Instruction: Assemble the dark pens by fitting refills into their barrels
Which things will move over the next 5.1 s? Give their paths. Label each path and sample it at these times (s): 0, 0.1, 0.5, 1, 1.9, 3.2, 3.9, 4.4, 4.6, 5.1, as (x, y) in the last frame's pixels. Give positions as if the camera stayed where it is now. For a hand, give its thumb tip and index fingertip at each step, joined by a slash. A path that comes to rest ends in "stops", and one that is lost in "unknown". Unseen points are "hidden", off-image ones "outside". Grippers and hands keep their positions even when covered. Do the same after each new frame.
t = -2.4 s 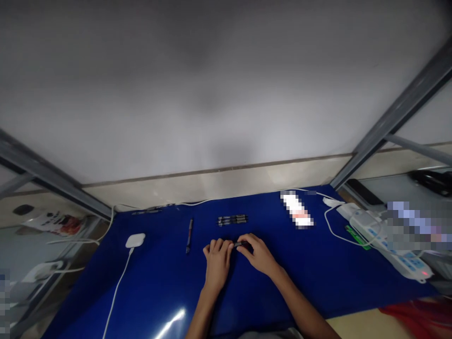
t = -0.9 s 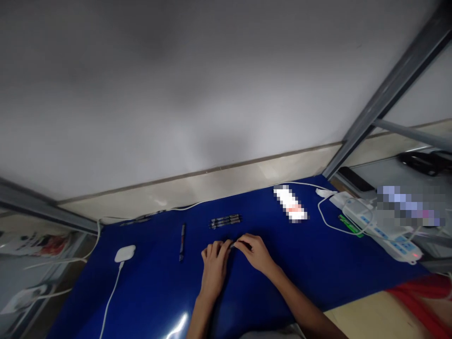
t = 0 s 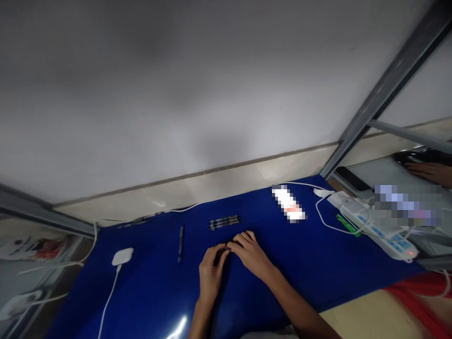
dark pen: (227, 247) (228, 246) (231, 246) (241, 245) (243, 247) (243, 246) (244, 246) (243, 247) (243, 247) (233, 244)
left hand: (227, 252)/(226, 246) (226, 252)/(225, 245) (226, 251)/(227, 246) (227, 251)/(230, 251) (220, 246)/(226, 248) (220, 246)/(227, 247) (232, 255)/(231, 263) (230, 255)/(229, 269) (230, 256)/(230, 269) (223, 249)/(225, 261)
right hand: (234, 247)/(227, 246) (235, 245)/(228, 244) (230, 254)/(229, 245) (227, 259)/(233, 252) (229, 261)/(236, 259) (229, 261)/(236, 259) (233, 259)/(237, 259) (233, 261)/(237, 261) (232, 263)/(236, 261) (234, 247)/(231, 239)

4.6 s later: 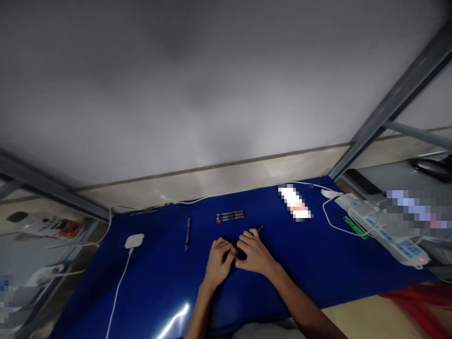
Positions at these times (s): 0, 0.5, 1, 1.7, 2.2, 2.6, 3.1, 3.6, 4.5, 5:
dark pen: (248, 240) (238, 237) (239, 237) (200, 230) (194, 232) (191, 233) stops
dark pen: (230, 218) (230, 218) (230, 218) (230, 218) (230, 218) (230, 218) (230, 218) (230, 231) (235, 238) (235, 239)
left hand: (235, 247)/(234, 260) (229, 241)/(230, 252) (237, 248)/(239, 240) (200, 238)/(197, 236) (195, 238)/(191, 240) (191, 238)/(189, 241) (190, 237)/(187, 240) (198, 235)/(192, 231) (232, 240)/(234, 236) (232, 241)/(234, 241)
right hand: (236, 255)/(241, 253) (238, 240)/(236, 232) (249, 230)/(239, 225) (243, 233)/(237, 222) (244, 234)/(237, 224) (243, 233)/(238, 226) (241, 235)/(234, 224) (243, 233)/(237, 221) (239, 239)/(237, 238) (239, 241)/(235, 240)

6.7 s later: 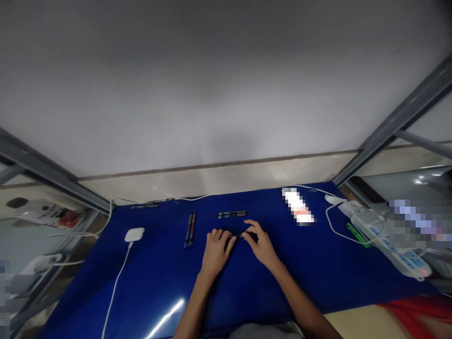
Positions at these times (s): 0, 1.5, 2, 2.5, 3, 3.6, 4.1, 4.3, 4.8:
short dark pen grip section: hidden (251, 212) (251, 212) (251, 212) (251, 212) (254, 215) (263, 213) (259, 220) (255, 226)
right hand: (246, 232)/(244, 222) (248, 230)/(249, 241) (249, 229)/(250, 239) (248, 231)/(248, 234) (243, 236)/(244, 241) (258, 223)/(255, 217) (264, 221)/(261, 216) (264, 220)/(263, 218) (260, 223)/(257, 222)

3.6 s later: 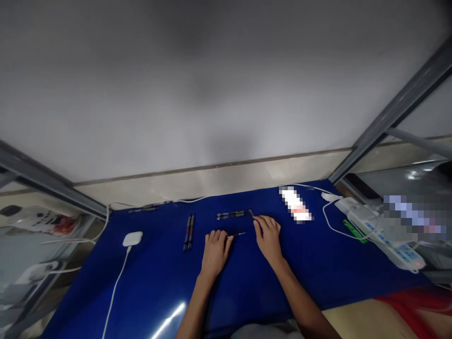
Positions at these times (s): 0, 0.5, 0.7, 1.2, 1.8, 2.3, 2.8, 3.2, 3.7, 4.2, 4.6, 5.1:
dark pen: (233, 235) (233, 235) (233, 235) (232, 233) (233, 234) (234, 236) (237, 238) (236, 239) (238, 239) (237, 240) (241, 232) (251, 236)
short dark pen grip section: (252, 215) (261, 212) (257, 219) (253, 226) (245, 231) (239, 235) hidden hidden hidden hidden hidden hidden
left hand: (230, 237)/(229, 240) (230, 237)/(229, 239) (230, 236)/(228, 240) (229, 235)/(227, 239) (231, 237)/(229, 240) (231, 238)/(232, 239) (235, 242)/(236, 235) (234, 242)/(235, 238) (234, 240)/(234, 242) (234, 241)/(233, 241) (231, 240)/(232, 235) (237, 246)/(235, 238)
right hand: (257, 223)/(253, 217) (262, 221)/(259, 216) (262, 220)/(261, 217) (258, 222)/(256, 222) (250, 227)/(248, 229) (240, 238)/(238, 233) (242, 236)/(244, 245) (240, 239)/(247, 250) (240, 239)/(241, 243) (241, 235)/(246, 247) (251, 227)/(248, 225) (234, 245)/(242, 244)

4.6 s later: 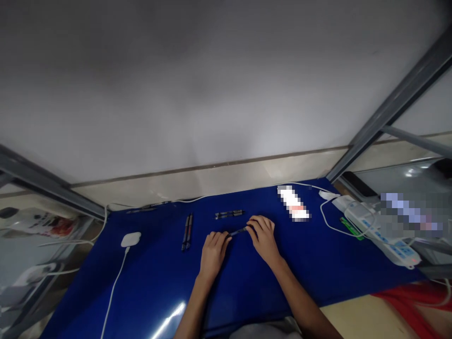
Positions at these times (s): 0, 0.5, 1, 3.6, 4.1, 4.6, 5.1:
dark pen: (239, 231) (249, 235) (251, 237) (244, 237) stops
right hand: (249, 226)/(246, 224) (232, 244)/(240, 242) (236, 245)/(242, 247) (235, 246)/(239, 249) (233, 249)/(237, 249) (233, 250)/(237, 251) (234, 250)/(235, 247)

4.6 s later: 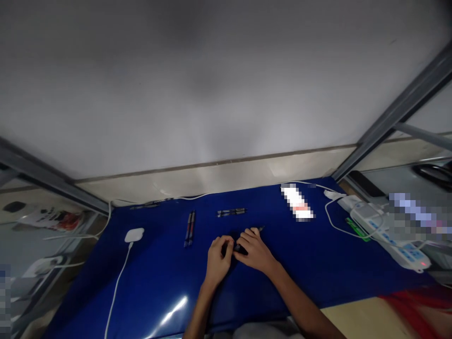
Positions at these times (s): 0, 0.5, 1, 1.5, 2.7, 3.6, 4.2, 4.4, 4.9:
dark pen: (249, 238) (249, 236) (247, 236) (240, 234) (201, 222) (199, 226) stops
dark pen: (231, 214) (231, 214) (231, 214) (231, 214) (231, 214) (230, 228) (237, 232) stops
left hand: (233, 241)/(235, 244) (236, 243)/(238, 249) (237, 243)/(237, 248) (233, 243)/(235, 247) (198, 227)/(193, 229) (197, 228)/(194, 231) (232, 236)/(234, 230) stops
right hand: (236, 248)/(240, 249) (237, 249)/(237, 245) (235, 248)/(232, 238) (246, 235)/(235, 225) (243, 232)/(234, 221) (243, 229)/(240, 227) (243, 232)/(239, 233) (243, 233)/(240, 236) (242, 234)/(237, 234)

